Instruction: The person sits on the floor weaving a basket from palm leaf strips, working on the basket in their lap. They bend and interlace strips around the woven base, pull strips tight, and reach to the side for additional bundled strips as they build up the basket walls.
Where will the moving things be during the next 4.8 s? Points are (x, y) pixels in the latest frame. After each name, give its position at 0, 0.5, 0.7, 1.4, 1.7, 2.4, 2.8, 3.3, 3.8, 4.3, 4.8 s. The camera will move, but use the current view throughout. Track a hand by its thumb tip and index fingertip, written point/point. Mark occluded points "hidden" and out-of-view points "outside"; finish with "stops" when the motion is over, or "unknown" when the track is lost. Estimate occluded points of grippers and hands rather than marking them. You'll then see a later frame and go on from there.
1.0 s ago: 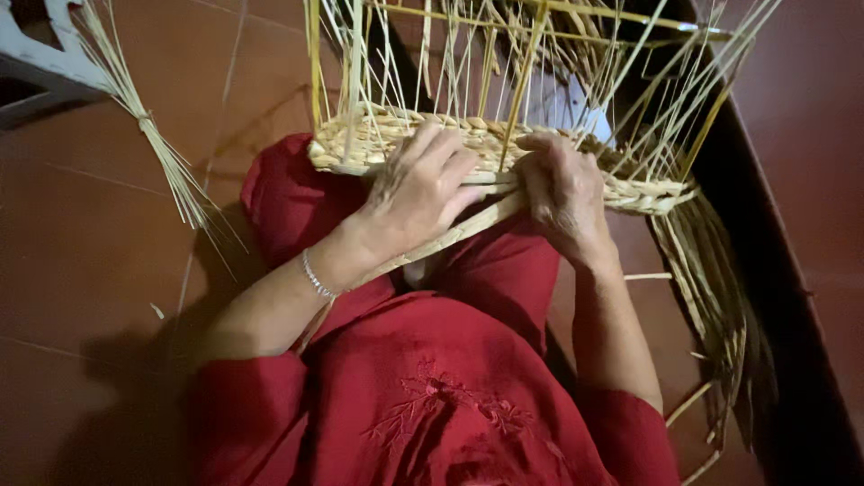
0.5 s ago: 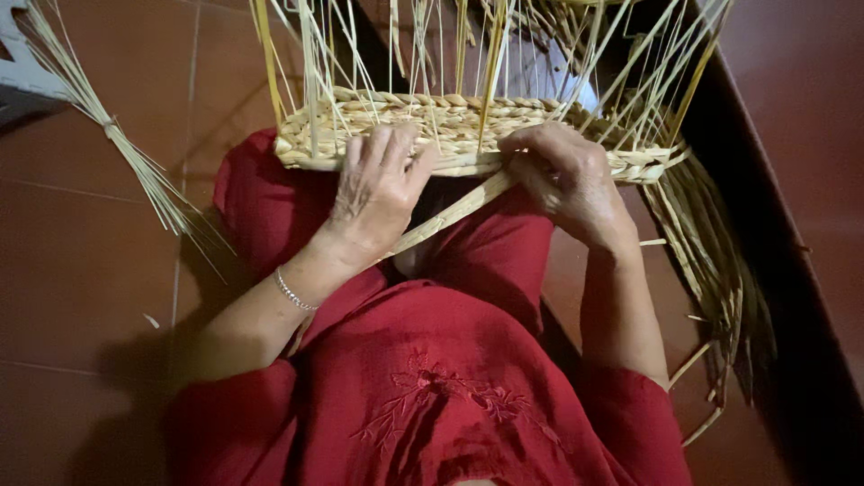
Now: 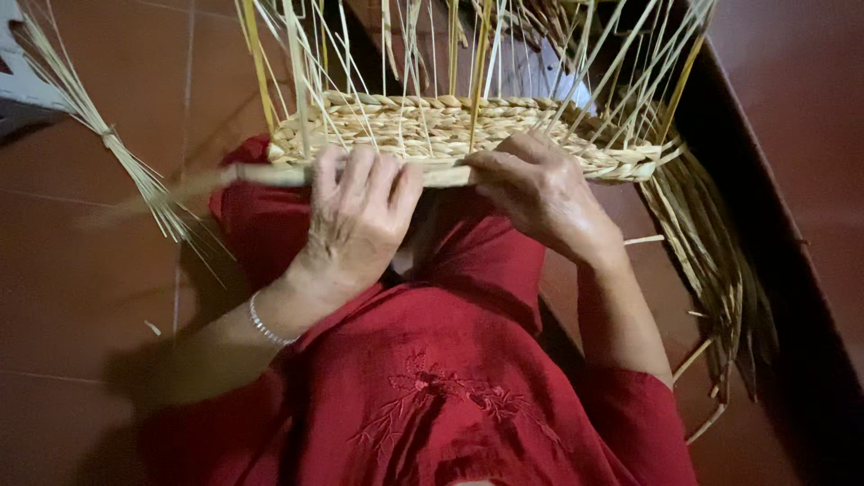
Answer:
long palm leaf weaving strip: (290, 175) (487, 35) (494, 15) (455, 98) (460, 106) (298, 195) (306, 198) (326, 210) (356, 243) (384, 274) (400, 264)
left hand: (415, 180)/(409, 166) (449, 133)/(463, 95) (453, 117)/(460, 55) (416, 165)/(418, 172) (430, 166)/(439, 180) (314, 173)/(331, 167) (413, 238)/(412, 225) (389, 156)/(361, 97) (440, 146)/(434, 139) (453, 211)/(452, 181) (403, 198)/(391, 193)
right hand: (487, 179)/(484, 160) (498, 121)/(505, 103) (475, 129)/(481, 138) (467, 136)/(480, 129) (470, 136)/(482, 134) (477, 134)/(497, 113) (472, 163)/(460, 142) (471, 164)/(477, 152) (470, 159)/(477, 150) (452, 162)/(457, 159) (460, 155)/(472, 158)

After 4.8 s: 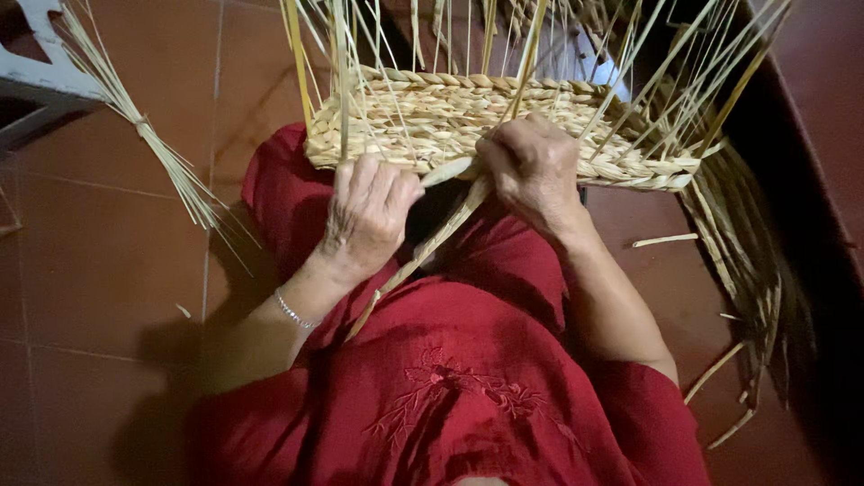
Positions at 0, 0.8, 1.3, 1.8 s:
woven basket with upright stakes: (499, 124) (508, 145) (504, 137) (498, 143)
left hand: (422, 189)/(410, 184) (342, 180)/(300, 155) (341, 188)/(306, 163) (305, 186)/(270, 158)
right hand: (482, 145)/(494, 148) (739, 202)/(750, 194) (695, 210)/(739, 185) (710, 250)/(734, 239)

